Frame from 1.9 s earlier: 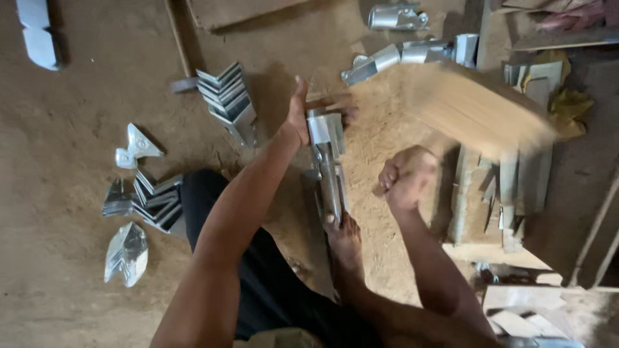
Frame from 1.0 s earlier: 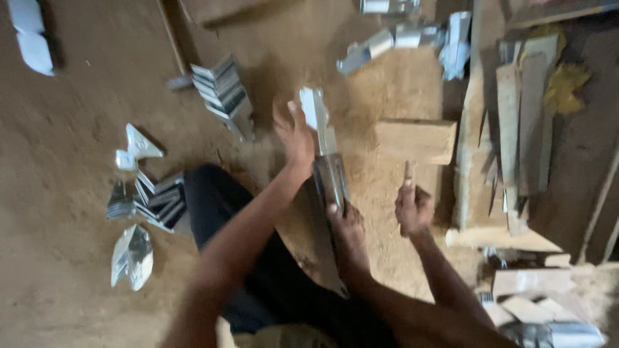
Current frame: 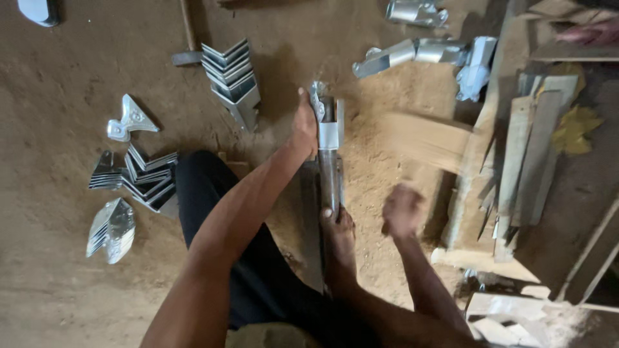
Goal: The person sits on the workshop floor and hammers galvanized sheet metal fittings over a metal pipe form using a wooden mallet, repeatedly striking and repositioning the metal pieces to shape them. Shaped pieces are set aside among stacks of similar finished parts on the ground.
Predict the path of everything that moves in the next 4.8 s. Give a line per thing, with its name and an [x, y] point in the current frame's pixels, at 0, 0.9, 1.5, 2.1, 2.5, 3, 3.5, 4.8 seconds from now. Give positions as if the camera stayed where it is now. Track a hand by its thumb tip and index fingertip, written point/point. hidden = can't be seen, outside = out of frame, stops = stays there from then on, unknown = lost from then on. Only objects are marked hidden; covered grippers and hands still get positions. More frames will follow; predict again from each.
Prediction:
wooden mallet: [430, 141] [456, 180] outside [491, 131] outside outside [462, 171] [439, 141]
galvanized sheet metal fitting: [326, 118] [388, 160] [410, 120] [417, 114] [416, 123] [407, 130] [571, 23] [543, 121]
left hand: [303, 84]/[332, 96] [352, 130]/[384, 138] [384, 95]/[390, 109] [391, 84]/[412, 91] [393, 92]/[432, 115] [385, 102]/[417, 127] [481, 47]/[465, 7] [353, 123]/[353, 141]
right hand: [399, 190]/[388, 200] [447, 216]/[441, 231] [555, 222]/[525, 216] [476, 183]/[468, 197] [595, 244]/[559, 242] [572, 262]/[527, 249] [455, 211]/[450, 228] [466, 208]/[458, 210]

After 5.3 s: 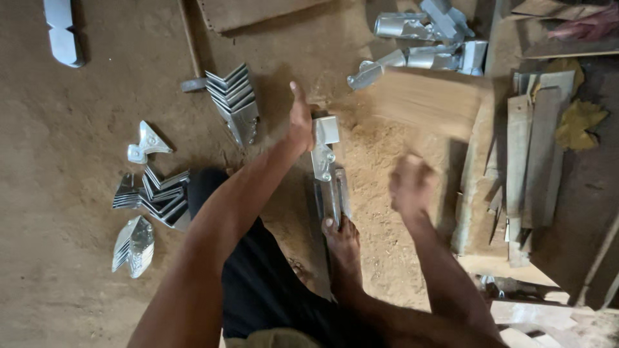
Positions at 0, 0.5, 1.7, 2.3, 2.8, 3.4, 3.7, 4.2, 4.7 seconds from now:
wooden mallet: [428, 102] [455, 170] [444, 170] [563, 219] [611, 284] [395, 168] [390, 170] [421, 171] [566, 262]
galvanized sheet metal fitting: [325, 146] [321, 156] [332, 133] [341, 130] [341, 140] [336, 142] [336, 146] [345, 151] [348, 149]
left hand: [291, 82]/[326, 108] [296, 98]/[341, 118] [348, 184]/[352, 146] [314, 114]/[319, 121] [305, 121]/[316, 127] [306, 123]/[332, 133] [313, 122]/[354, 138] [322, 136]/[355, 144] [326, 130]/[363, 142]
right hand: [412, 162]/[394, 169] [396, 173]/[381, 185] [433, 209]/[417, 227] [459, 242]/[448, 250] [553, 308]/[498, 280] [407, 221]/[410, 233] [404, 221]/[402, 222] [409, 211]/[405, 229] [454, 281]/[438, 277]

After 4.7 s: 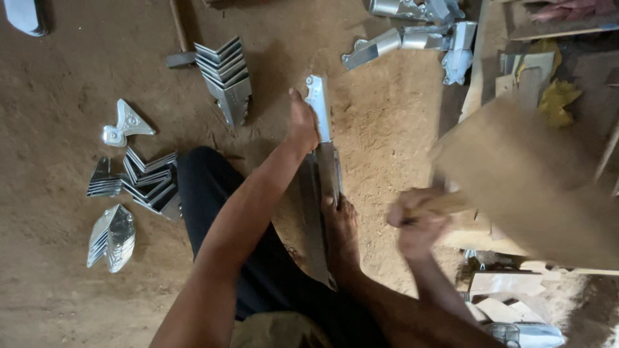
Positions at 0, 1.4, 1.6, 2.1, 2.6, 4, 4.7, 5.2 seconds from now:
wooden mallet: [527, 184] [472, 180] [465, 120] [397, 141] [394, 164] [343, 106] [366, 90] [402, 128]
galvanized sheet metal fitting: [318, 109] [320, 113] [321, 115] [335, 38] outside stops
galvanized sheet metal fitting: hidden hidden hidden hidden [241, 103] [307, 138] [318, 123] [319, 140]
left hand: [294, 84]/[333, 100] [306, 86]/[328, 105] [303, 89]/[330, 108] [315, 5]/[346, 18] [258, 87]/[192, 58] [275, 68]/[304, 90] [291, 59]/[344, 85] [331, 86]/[324, 80]
right hand: [424, 218]/[409, 218] [384, 181]/[375, 188] [410, 180]/[398, 193] [392, 192]/[388, 209] [361, 171]/[364, 168] [386, 165]/[385, 163] [374, 143]/[369, 154] [396, 171]/[384, 190]

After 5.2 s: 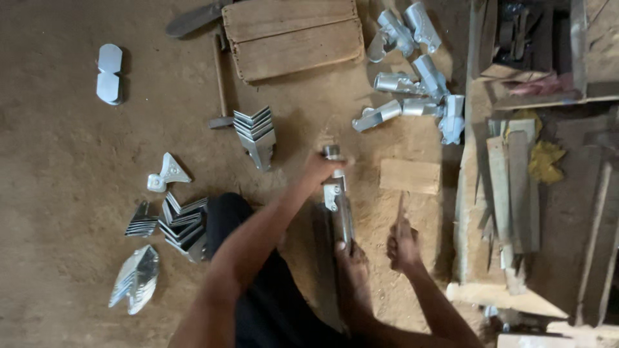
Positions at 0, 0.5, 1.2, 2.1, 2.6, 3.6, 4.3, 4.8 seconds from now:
wooden mallet: [409, 177] [425, 188] [415, 212] [466, 211] [403, 173] outside [583, 173] [465, 184]
galvanized sheet metal fitting: [334, 186] [336, 162] stops
left hand: [344, 140]/[339, 135] [348, 169]/[326, 135] [311, 143]/[320, 159] [316, 142]/[354, 155] [318, 147]/[349, 155] [323, 146]/[336, 157] [314, 144]/[355, 154] [319, 141]/[345, 151]
right hand: [406, 217]/[396, 235] [414, 230]/[407, 247] [411, 237]/[405, 240] [410, 218]/[396, 226] [397, 215]/[396, 235] [516, 274]/[502, 272] [507, 239]/[488, 245] [426, 238]/[415, 245]

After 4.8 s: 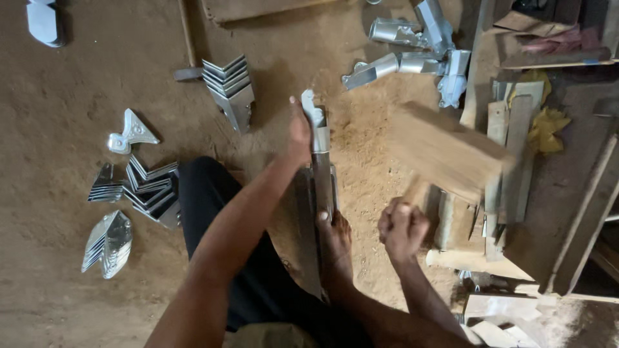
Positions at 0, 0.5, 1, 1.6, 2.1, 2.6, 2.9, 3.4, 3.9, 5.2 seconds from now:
wooden mallet: [448, 150] [593, 292] [382, 143] [357, 176] [386, 151] [511, 260] [468, 149] [370, 128] [492, 125] [564, 221]
galvanized sheet metal fitting: [315, 122] [318, 122] [319, 122] [433, 16] stops
galvanized sheet metal fitting: hidden hidden hidden [242, 98] [276, 146] [323, 156] [318, 149] [314, 143] [323, 136] [327, 125]
left hand: [294, 96]/[324, 109] [305, 95]/[332, 115] [300, 95]/[331, 106] [257, 83]/[187, 52] [283, 137]/[261, 100] [286, 98]/[298, 120] [285, 84]/[303, 105] [289, 75]/[331, 101] [296, 70]/[350, 93] [296, 104]/[297, 120]
right hand: [402, 205]/[390, 212] [457, 231]/[437, 220] [375, 191]/[368, 187] [365, 223]/[366, 237] [378, 206]/[376, 209] [431, 217]/[413, 204] [399, 182]/[395, 184] [384, 170]/[376, 178] [397, 167]/[377, 174] [449, 240]/[438, 244]

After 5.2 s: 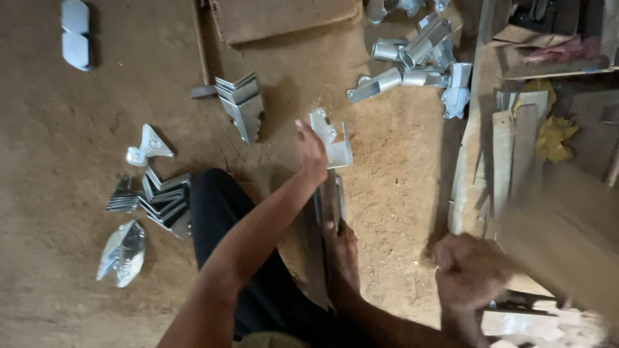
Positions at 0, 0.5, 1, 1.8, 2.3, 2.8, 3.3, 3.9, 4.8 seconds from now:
wooden mallet: [566, 237] [389, 178] [490, 185] [476, 207] [389, 169] [412, 144] [397, 119] [386, 164] [402, 162]
galvanized sheet metal fitting: [330, 140] [324, 138] [324, 135] [326, 133] [324, 133] [325, 130] [325, 128] [354, 37] [389, 7]
left hand: [299, 121]/[301, 136] [297, 118]/[322, 131] [303, 110]/[338, 126] [302, 112]/[325, 125] [303, 116]/[323, 125] [301, 110]/[343, 124] [313, 102]/[334, 121] [351, 24]/[341, 28] [261, 111]/[218, 80]
right hand: [449, 256]/[439, 260] [392, 218]/[389, 228] [400, 199]/[384, 208] [394, 214]/[385, 217] [380, 205]/[379, 210] [414, 199]/[403, 208] [386, 188]/[381, 197] [384, 208]/[388, 228] [392, 211]/[399, 223]

